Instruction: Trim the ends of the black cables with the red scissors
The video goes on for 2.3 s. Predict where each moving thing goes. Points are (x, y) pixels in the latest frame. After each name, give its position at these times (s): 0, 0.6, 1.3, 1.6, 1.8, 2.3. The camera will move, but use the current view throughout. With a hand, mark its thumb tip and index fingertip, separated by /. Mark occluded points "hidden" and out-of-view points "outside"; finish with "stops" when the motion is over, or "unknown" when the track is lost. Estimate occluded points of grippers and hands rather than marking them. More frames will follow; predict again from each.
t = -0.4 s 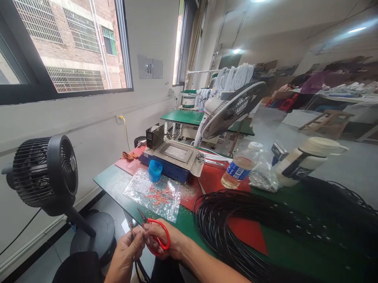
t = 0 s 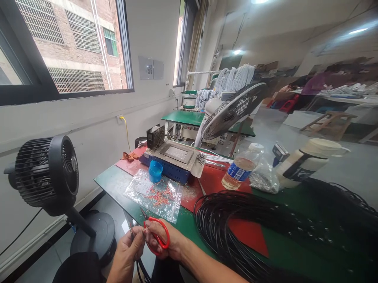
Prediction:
left hand: (143, 230)/(146, 237) (141, 229)/(144, 229) (142, 229)/(144, 234) (146, 231)/(147, 240) (145, 232)/(147, 242) (140, 228)/(141, 227)

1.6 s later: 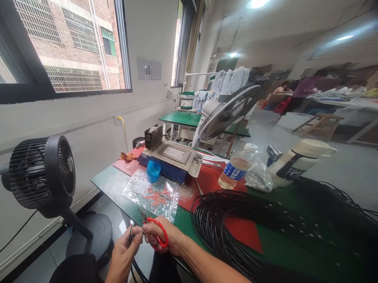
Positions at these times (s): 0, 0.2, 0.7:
left hand: (144, 231)/(145, 240) (143, 232)/(145, 242) (138, 228)/(139, 227)

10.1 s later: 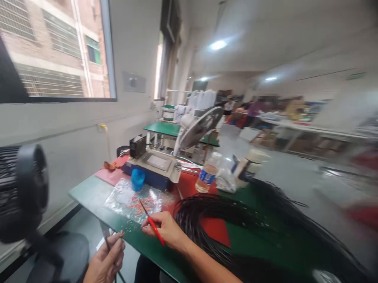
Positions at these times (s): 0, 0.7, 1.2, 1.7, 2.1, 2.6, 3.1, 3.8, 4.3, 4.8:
red-handled scissors: (151, 222) (135, 252) (139, 250) (141, 236) (149, 222) (147, 231) stops
black cable: hidden (111, 281) (112, 282) (119, 261) (130, 258) (130, 270) (131, 272) (134, 274) (130, 275) (133, 273)
right hand: (144, 230)/(143, 231) (129, 260)/(138, 259) (133, 257)/(149, 254) (137, 240)/(150, 243) (142, 221)/(143, 236) (140, 233)/(144, 244) (138, 232)/(141, 250) (140, 230)/(142, 251) (139, 231)/(142, 254) (139, 233)/(143, 251)

